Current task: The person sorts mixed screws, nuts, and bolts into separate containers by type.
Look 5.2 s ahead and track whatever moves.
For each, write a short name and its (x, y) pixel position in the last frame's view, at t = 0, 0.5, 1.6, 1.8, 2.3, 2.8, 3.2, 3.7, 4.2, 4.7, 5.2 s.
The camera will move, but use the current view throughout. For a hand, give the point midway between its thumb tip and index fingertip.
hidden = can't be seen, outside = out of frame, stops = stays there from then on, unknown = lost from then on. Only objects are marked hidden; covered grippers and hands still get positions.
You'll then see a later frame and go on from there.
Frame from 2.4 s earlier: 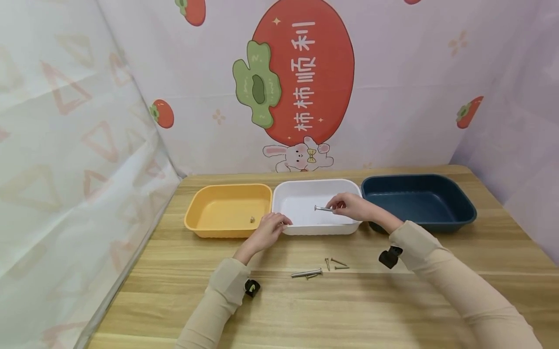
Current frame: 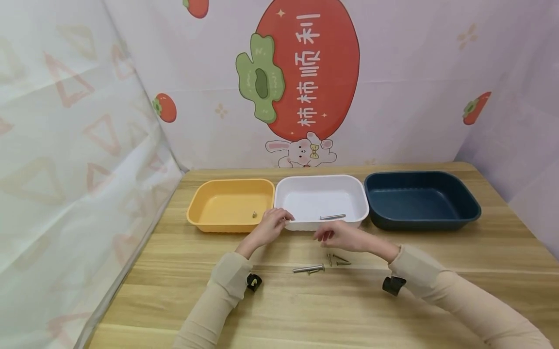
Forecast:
silver hex bolt: (308, 269) (308, 269) (308, 270) (308, 268) (307, 268) (306, 268) (308, 262) (314, 250) (319, 234) (322, 218) (324, 207)
right hand: (319, 244) (316, 258) (314, 266) (314, 266) (313, 268) (313, 268) (314, 262) (322, 251) (327, 236) (331, 221) (333, 208)

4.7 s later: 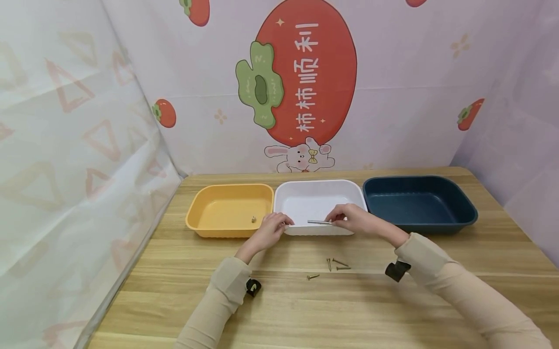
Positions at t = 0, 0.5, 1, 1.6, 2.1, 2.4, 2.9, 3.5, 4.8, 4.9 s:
silver hex bolt: (321, 222) (323, 210) (322, 206) (325, 217) stops
left hand: (291, 227) (290, 227) (290, 228) (292, 225) (295, 228) (304, 236) (314, 248) (318, 260) (316, 280) (315, 280)
right hand: (331, 224) (332, 212) (330, 208) (335, 205) (353, 204) (370, 205) (397, 210) (417, 217) (435, 225) (435, 226)

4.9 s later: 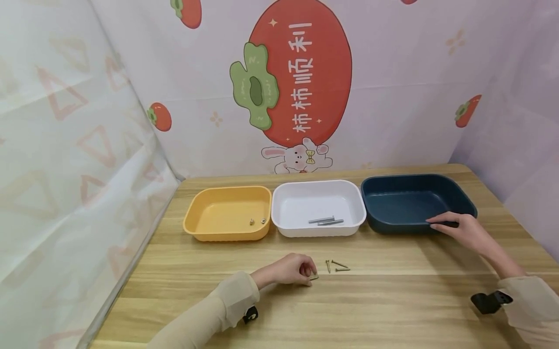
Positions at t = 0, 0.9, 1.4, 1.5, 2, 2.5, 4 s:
short brass screw: (313, 279) (313, 273) (322, 260) (324, 258) (335, 245) (352, 236) (384, 214)
left hand: (314, 282) (314, 276) (321, 263) (323, 261) (337, 250) (353, 239) (386, 216)

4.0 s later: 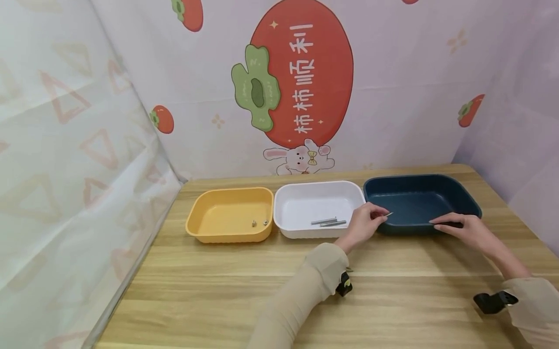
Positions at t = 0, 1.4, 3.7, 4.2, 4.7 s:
short brass screw: (387, 214) (405, 211) stops
left hand: (389, 217) (379, 231) (331, 266) stops

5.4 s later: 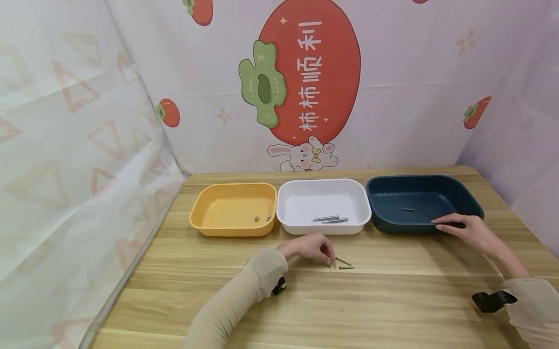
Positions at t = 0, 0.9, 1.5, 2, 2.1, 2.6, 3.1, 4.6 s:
brass screw: (335, 265) (352, 249) (376, 226) (389, 220) (390, 219) (394, 215) hidden (379, 203)
left hand: (332, 264) (354, 252) (376, 228) (389, 221) (390, 220) (395, 216) (394, 214) (372, 240)

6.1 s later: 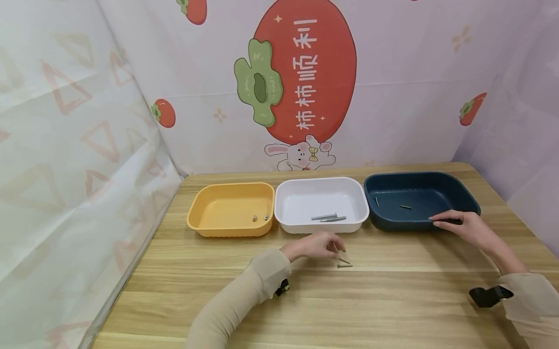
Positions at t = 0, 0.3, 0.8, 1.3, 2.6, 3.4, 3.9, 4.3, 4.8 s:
brass screw: (343, 260) (343, 259) (343, 260) (343, 261) (346, 254) (360, 246) (373, 238) (384, 227) (391, 219)
left hand: (343, 257) (341, 258) (340, 260) (341, 262) (343, 255) (359, 248) (374, 239) (382, 229) (389, 221)

